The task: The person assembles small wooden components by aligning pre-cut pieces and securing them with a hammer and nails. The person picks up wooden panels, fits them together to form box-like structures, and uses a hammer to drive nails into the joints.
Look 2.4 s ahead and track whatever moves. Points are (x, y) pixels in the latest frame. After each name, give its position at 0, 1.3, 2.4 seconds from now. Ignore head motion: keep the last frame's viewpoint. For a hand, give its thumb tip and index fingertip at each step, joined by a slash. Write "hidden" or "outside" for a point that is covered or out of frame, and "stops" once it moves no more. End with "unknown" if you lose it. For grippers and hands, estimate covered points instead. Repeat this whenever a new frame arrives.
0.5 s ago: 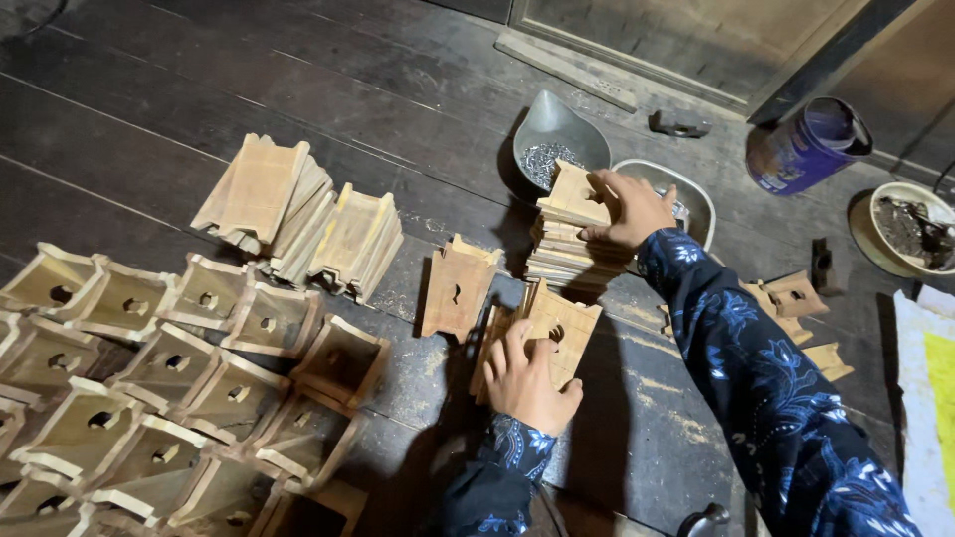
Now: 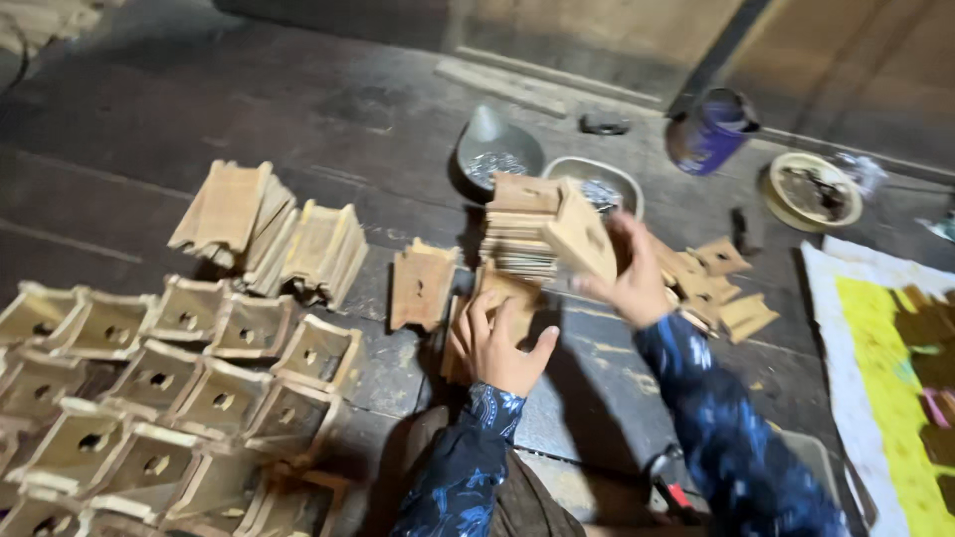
light wooden panel with cut-out hole: (582, 236) (650, 512) (561, 198)
left hand: (554, 336)/(520, 301) (591, 511)/(620, 418) (546, 338)/(505, 289)
right hand: (571, 281)/(613, 212) outside/(720, 509) (574, 242)/(586, 171)

